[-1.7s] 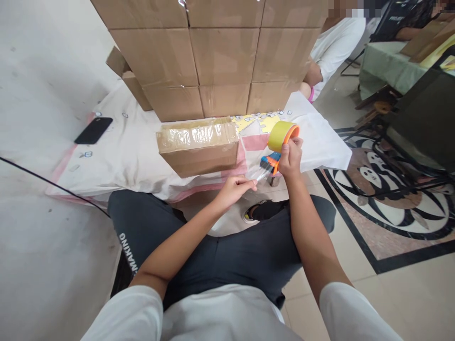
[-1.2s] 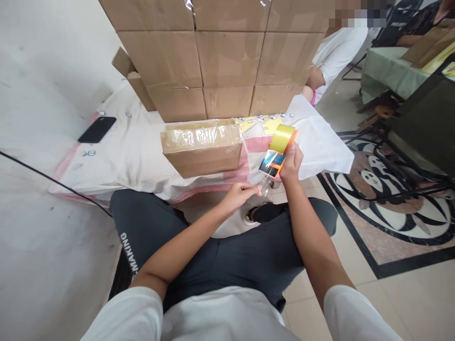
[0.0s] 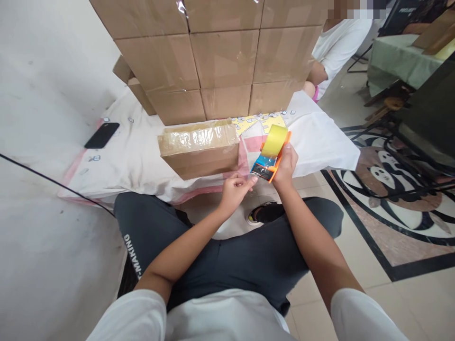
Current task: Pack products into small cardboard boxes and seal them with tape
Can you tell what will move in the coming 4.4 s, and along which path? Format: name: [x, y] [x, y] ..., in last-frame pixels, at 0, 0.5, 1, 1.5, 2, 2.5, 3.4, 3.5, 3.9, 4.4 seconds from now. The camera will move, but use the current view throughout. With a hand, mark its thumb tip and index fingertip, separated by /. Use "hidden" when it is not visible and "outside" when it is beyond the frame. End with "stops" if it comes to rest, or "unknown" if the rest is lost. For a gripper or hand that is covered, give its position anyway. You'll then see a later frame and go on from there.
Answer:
orange tape dispenser with yellow roll: [272, 153] [273, 153] [267, 158] [265, 159] [264, 161] [270, 159] [280, 138] [281, 137] [279, 132] [279, 132]
strip of clear tape: hidden hidden hidden hidden hidden hidden [240, 181] [233, 179] [224, 162] [212, 171]
left hand: [256, 177]/[253, 191] [258, 177]/[247, 194] [258, 177]/[245, 195] [261, 180]/[243, 195] [262, 180]/[244, 196] [256, 176]/[249, 195] [243, 176]/[241, 180] [237, 173]/[235, 177] [217, 169]/[220, 169] [219, 184]/[220, 184]
right hand: [289, 142]/[276, 152] [294, 142]/[279, 153] [289, 144]/[278, 158] [286, 143]/[275, 159] [284, 145]/[273, 158] [291, 143]/[280, 159] [281, 133]/[283, 138] [284, 134]/[291, 134] [229, 154]/[227, 150] [206, 152]/[209, 158]

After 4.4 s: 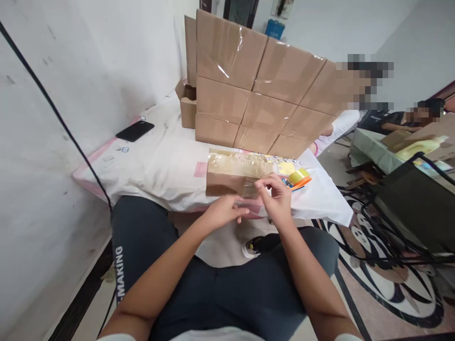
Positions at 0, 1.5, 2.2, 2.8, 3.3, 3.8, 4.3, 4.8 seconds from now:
strip of clear tape: [250, 197] [229, 169] [232, 168] [232, 169] [234, 170] stops
left hand: [250, 210]/[248, 209] [222, 174]/[219, 163] [222, 175]/[219, 163] [222, 175]/[219, 162] [230, 177]/[219, 163] stops
right hand: [259, 182]/[257, 187] [234, 168]/[244, 150] [237, 171]/[243, 153] [236, 172]/[244, 154] stops

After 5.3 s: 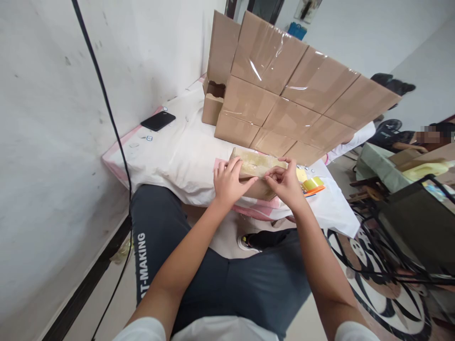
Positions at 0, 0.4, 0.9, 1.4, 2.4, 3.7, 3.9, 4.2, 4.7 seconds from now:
small cardboard box with heavily taped top: [256, 173] [256, 173] [257, 173] [257, 173] [260, 171] [254, 166] [256, 163] [260, 161] [259, 160]
strip of clear tape: [262, 173] [262, 173] [262, 176] [262, 174] [265, 177] [266, 170] [268, 164] [269, 166] [264, 165]
left hand: [255, 178]/[244, 162] [254, 178]/[244, 162] [258, 181]/[245, 163] [259, 178]/[249, 163] [264, 178]/[251, 160] [264, 176]/[251, 161] [264, 176]/[252, 162] [264, 176]/[252, 164] [260, 177]/[254, 170]
right hand: [266, 178]/[277, 164] [266, 177]/[279, 166] [266, 176]/[279, 165] [266, 175]/[279, 164] [266, 174]/[278, 165] [266, 159]/[272, 157] [272, 151]/[277, 151] [275, 148]/[280, 146] [268, 147]/[269, 144]

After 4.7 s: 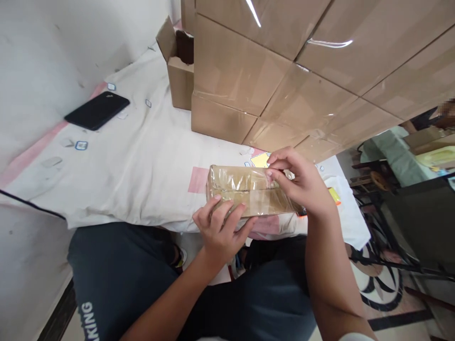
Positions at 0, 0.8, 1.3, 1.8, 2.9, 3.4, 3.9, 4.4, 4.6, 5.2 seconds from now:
small cardboard box with heavily taped top: [252, 191] [249, 195] [252, 194] [251, 193] [257, 200] [431, 190] [358, 185] [352, 164] stops
left hand: [252, 214]/[244, 206] [251, 217]/[245, 208] [251, 215]/[244, 207] [250, 215]/[244, 208] [242, 219]/[235, 197] [250, 206]/[246, 205] [248, 205]/[244, 204] [249, 205]/[246, 207] [247, 202]/[247, 206] [185, 193]/[190, 192]
right hand: [267, 172]/[270, 165] [257, 176]/[260, 167] [257, 172]/[268, 172] [273, 180]/[281, 170] [289, 249]/[317, 190] [421, 212]/outside [357, 193]/[400, 206] [338, 175]/[357, 176] [345, 168]/[356, 170] [287, 149]/[285, 151]

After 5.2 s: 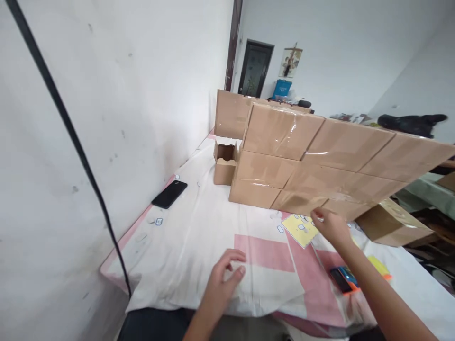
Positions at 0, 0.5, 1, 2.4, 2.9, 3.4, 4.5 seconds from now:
small cardboard box with flaps: [225, 163] [226, 161] [206, 160] hidden hidden [294, 265] [298, 270]
small white and green product carton: hidden hidden [230, 169] [275, 252] [367, 264] [410, 316] [363, 286]
left hand: [243, 266]/[245, 265] [226, 173]/[230, 163] [209, 173]/[210, 167] unknown
right hand: [314, 215]/[313, 216] [204, 212]/[205, 202] [205, 209]/[207, 205] [268, 251]/[263, 230] [328, 266]/[326, 246] [376, 298]/[371, 274] [335, 282]/[338, 261]

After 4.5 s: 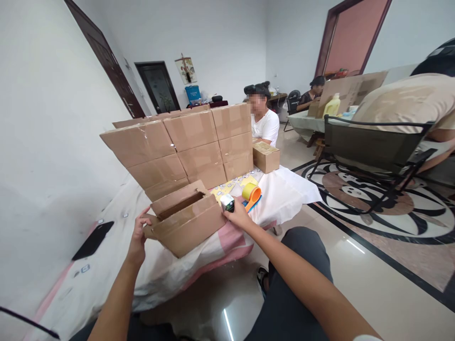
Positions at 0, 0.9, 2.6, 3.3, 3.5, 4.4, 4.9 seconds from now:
small cardboard box with flaps: [185, 220] [179, 213] [189, 205] [192, 211] [193, 212] [197, 219] [194, 214]
small white and green product carton: [227, 203] [168, 224] hidden hidden hidden hidden hidden
left hand: [142, 225]/[151, 225] [156, 232]/[159, 224] unknown
right hand: [225, 211]/[227, 198] [183, 228]/[175, 219] [211, 195]/[209, 188] [217, 193]/[212, 196] [214, 200]/[211, 195] [242, 195]/[246, 193] [239, 190]/[240, 190]

